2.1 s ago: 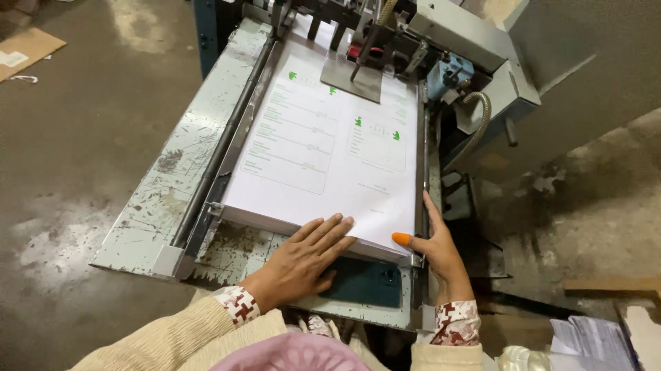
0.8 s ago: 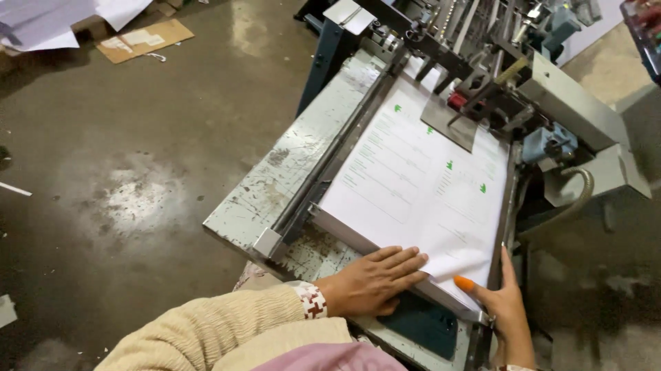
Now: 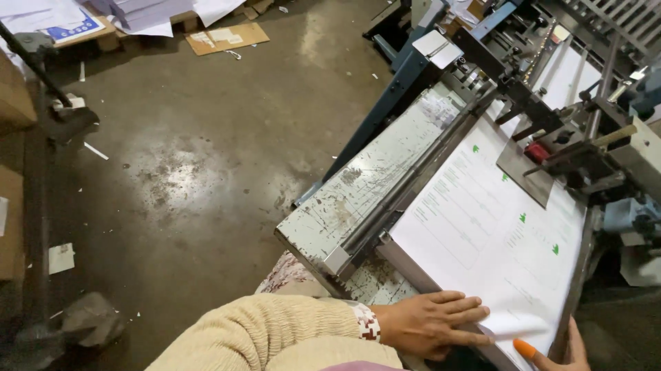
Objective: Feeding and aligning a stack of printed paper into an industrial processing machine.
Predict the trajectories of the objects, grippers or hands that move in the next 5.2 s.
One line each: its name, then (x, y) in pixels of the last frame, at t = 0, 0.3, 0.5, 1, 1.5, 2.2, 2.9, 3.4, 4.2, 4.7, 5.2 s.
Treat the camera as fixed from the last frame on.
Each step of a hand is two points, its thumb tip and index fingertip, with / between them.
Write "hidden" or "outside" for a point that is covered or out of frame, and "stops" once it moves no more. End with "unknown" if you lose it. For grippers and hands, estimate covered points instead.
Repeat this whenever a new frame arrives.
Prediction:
white paper sheets with green print: (494, 232) (495, 233) (495, 233) (485, 230) (493, 226) (499, 228) (500, 228) (504, 230) (500, 229) (500, 230) (509, 229)
right hand: (520, 339)/(560, 311) (518, 339)/(555, 306) (524, 341)/(559, 310) (515, 339)/(565, 313) (520, 343)/(575, 317) (517, 339)/(576, 316) (517, 339)/(574, 318) (522, 340)/(574, 317) (522, 349)/(575, 320) (520, 337)/(579, 314) (524, 349)/(577, 320)

